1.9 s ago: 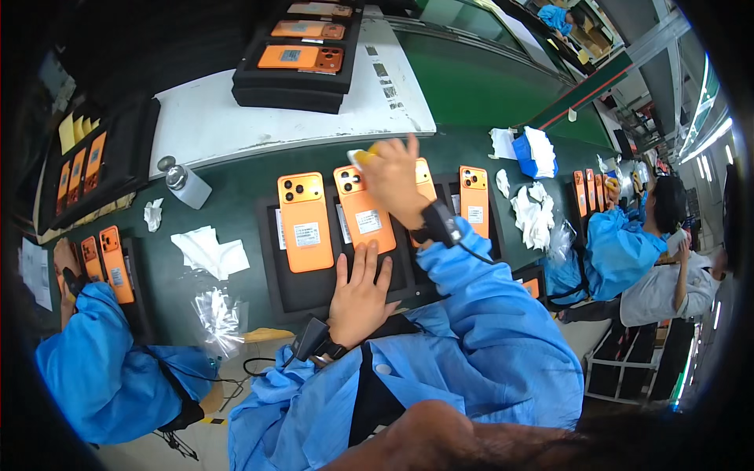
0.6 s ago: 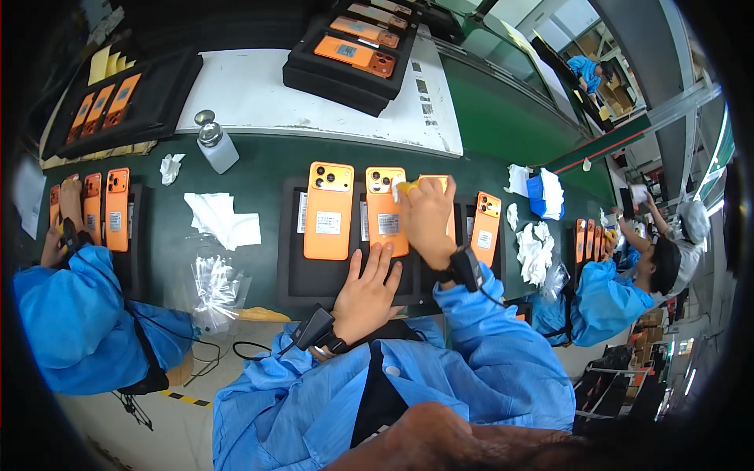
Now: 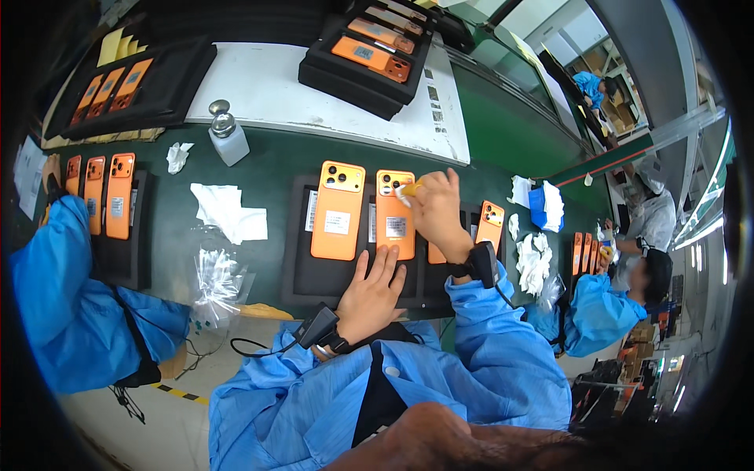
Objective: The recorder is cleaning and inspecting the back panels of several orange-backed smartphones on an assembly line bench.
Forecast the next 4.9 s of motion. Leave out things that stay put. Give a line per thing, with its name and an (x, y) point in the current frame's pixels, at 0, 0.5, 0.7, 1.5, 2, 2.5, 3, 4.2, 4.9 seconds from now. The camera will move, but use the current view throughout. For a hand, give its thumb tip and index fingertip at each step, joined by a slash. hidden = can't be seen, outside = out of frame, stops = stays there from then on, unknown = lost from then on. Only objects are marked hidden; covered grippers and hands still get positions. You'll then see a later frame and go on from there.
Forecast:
small white cleaning wipe: (403, 194) (361, 183) (390, 165) (363, 185) (372, 172) (416, 193) (427, 256) (400, 214) (337, 186)
right hand: (409, 195)/(408, 194) (369, 193)/(366, 187) (392, 180)/(389, 173) (371, 197)/(367, 192) (385, 184)/(381, 180) (419, 200)/(420, 197) (430, 262)/(431, 257) (409, 220)/(408, 212) (343, 188)/(350, 189)

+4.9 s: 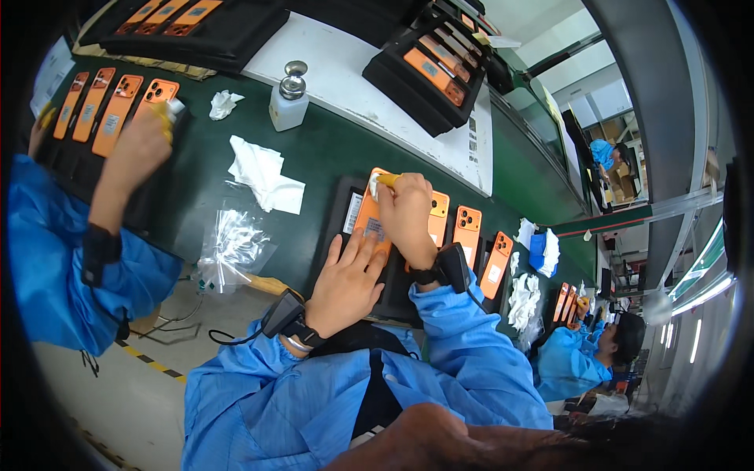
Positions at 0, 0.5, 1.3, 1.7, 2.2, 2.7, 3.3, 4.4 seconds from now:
small white cleaning wipe: (375, 185) (396, 186) (365, 189) (382, 198) (399, 196) (398, 184) (506, 275) (507, 291)
right hand: (380, 187)/(386, 191) (403, 187)/(405, 186) (372, 199)/(373, 194) (385, 208)/(387, 202) (403, 201)/(406, 194) (403, 193)/(402, 191) (506, 278)/(507, 279) (490, 293)/(493, 288)

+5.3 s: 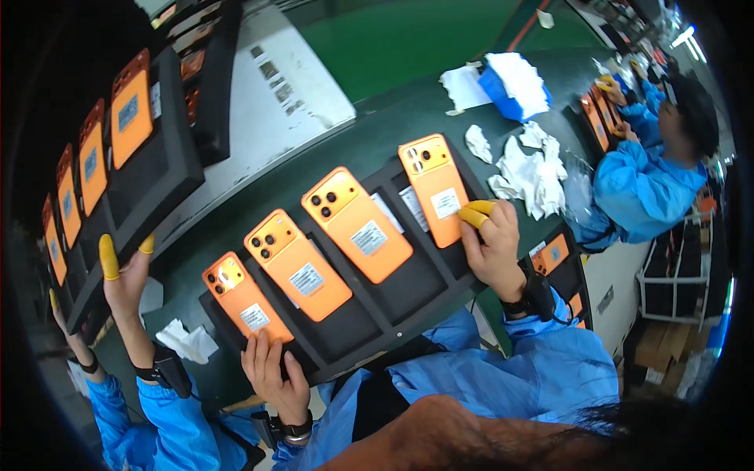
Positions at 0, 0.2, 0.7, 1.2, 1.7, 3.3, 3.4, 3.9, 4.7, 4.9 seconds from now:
black foam tray of orange phones: (112, 188) (112, 188) (112, 188) (112, 188) (139, 159) (349, 40) (355, 42) (366, 34) (382, 25) (392, 26)
left hand: (283, 357)/(276, 342) (282, 357)/(273, 343) (294, 343)/(285, 332) (297, 332)/(287, 321) (298, 333)/(289, 323) (285, 343)/(281, 336) stops
right hand: (467, 223)/(466, 214) (465, 223)/(464, 214) (462, 215)/(461, 209) (206, 197)/(223, 195) (186, 125)/(202, 130) (416, 34)/(407, 39) (416, 34)/(409, 39) (424, 25)/(425, 34) (323, 88)/(329, 81) (350, 83)/(354, 71)

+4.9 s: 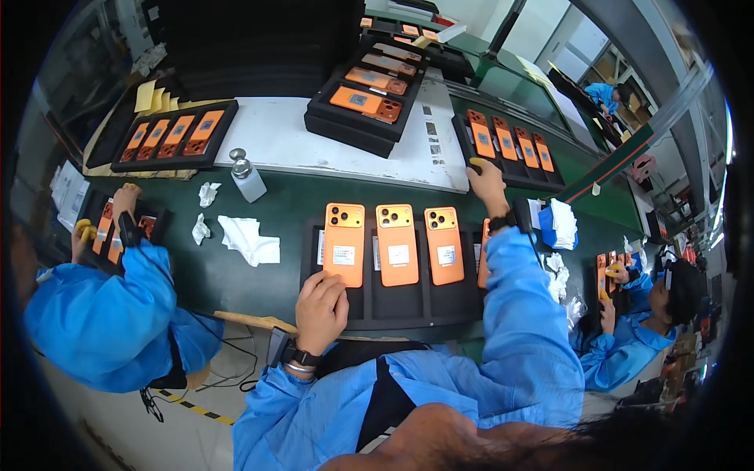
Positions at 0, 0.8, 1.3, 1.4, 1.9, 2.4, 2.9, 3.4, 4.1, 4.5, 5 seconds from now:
black foam tray of orange phones: (418, 271) (422, 270) (421, 264) (422, 262) (421, 270) (418, 265) (417, 262) (423, 256) (422, 275) (422, 268) (425, 268)
black foam tray of orange phones: (514, 153) (528, 158) stops
left hand: (343, 294)/(343, 286) (319, 279)/(301, 249) (324, 288)/(314, 260) (325, 288)/(317, 261) (330, 296)/(316, 268) (324, 295)/(310, 267) (321, 294)/(309, 267) (309, 294)/(297, 264) (327, 295)/(317, 265) (327, 288)/(316, 261) (286, 255)/(282, 240)
right hand: (470, 171)/(475, 165) (502, 271)/(510, 268) (506, 277)/(515, 266) (508, 277)/(518, 265) (516, 282)/(522, 269) (512, 282)/(519, 270) (512, 282)/(518, 270) (508, 281)/(516, 269) (516, 281)/(521, 269) (512, 275)/(518, 264) (503, 261)/(508, 255)

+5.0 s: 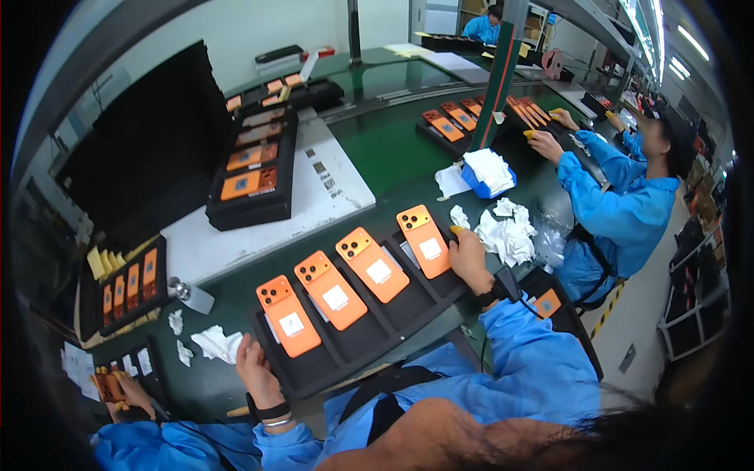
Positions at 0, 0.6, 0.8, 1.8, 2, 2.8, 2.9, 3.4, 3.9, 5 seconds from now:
black foam tray of orange phones: (363, 297) (357, 277) (361, 249) (439, 137) (428, 146) stops
black foam tray of orange phones: (259, 151) (259, 151) (259, 151) (259, 151) (259, 151) (264, 172) (271, 180) (272, 185) (315, 219) (374, 299)
orange smartphone: (249, 184) (249, 184) (249, 184) (249, 184) (249, 184) (267, 210) (280, 223) (291, 226) (379, 256) (450, 267)
orange smartphone: (252, 157) (252, 157) (252, 157) (252, 157) (252, 157) (262, 178) (271, 188) (274, 192) (333, 228) (405, 290)
left hand: (256, 344)/(249, 333) (259, 332)/(260, 324) (266, 306)/(273, 301) (335, 191)/(318, 172) (310, 193)/(297, 166) (315, 229)/(299, 210) (330, 243)/(314, 219) (258, 251)/(254, 253) (368, 292)/(348, 290) (358, 370)/(368, 372)
right hand: (451, 241)/(454, 232) (403, 191)/(398, 181) (392, 196)/(395, 191) (380, 234)/(386, 218) (384, 233)/(389, 216) (386, 235)/(385, 223) (388, 235)/(386, 225) (387, 231)/(385, 225) (414, 237)/(411, 236) (458, 234)/(453, 220)

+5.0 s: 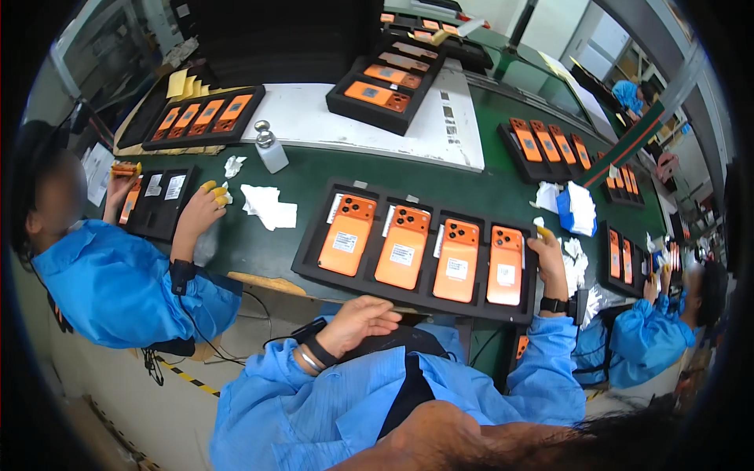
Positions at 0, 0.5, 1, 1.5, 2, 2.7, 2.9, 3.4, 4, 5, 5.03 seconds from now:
black foam tray of orange phones: (426, 251) (423, 256) (415, 262) stops
orange smartphone: (505, 265) (493, 266) (482, 273) (482, 266) (484, 265) (506, 269) (490, 258) (442, 264) (441, 267) (458, 247) (457, 249)
orange smartphone: (456, 260) (451, 261) (438, 270) (436, 264) (437, 265) (422, 258) (421, 257) (432, 263) (430, 268) (446, 244) (444, 246)
left hand: (384, 301)/(389, 308) (362, 262)/(358, 260) (352, 266)/(347, 264) (452, 296)/(455, 260) (454, 283)/(459, 241) (429, 261)/(428, 224) (427, 259)/(427, 227) (434, 263)/(432, 239) (428, 263)/(431, 243) (439, 256)/(447, 232) (439, 257)/(446, 236)
right hand: (529, 242)/(531, 228) (503, 269)/(511, 254) (490, 279)/(502, 264) (467, 283)/(489, 266) (475, 282)/(489, 262) (513, 268)/(512, 270) (502, 260)/(500, 265) (448, 261)/(450, 267) (446, 269)/(448, 255) (462, 257)/(464, 243) (460, 259)/(463, 245)

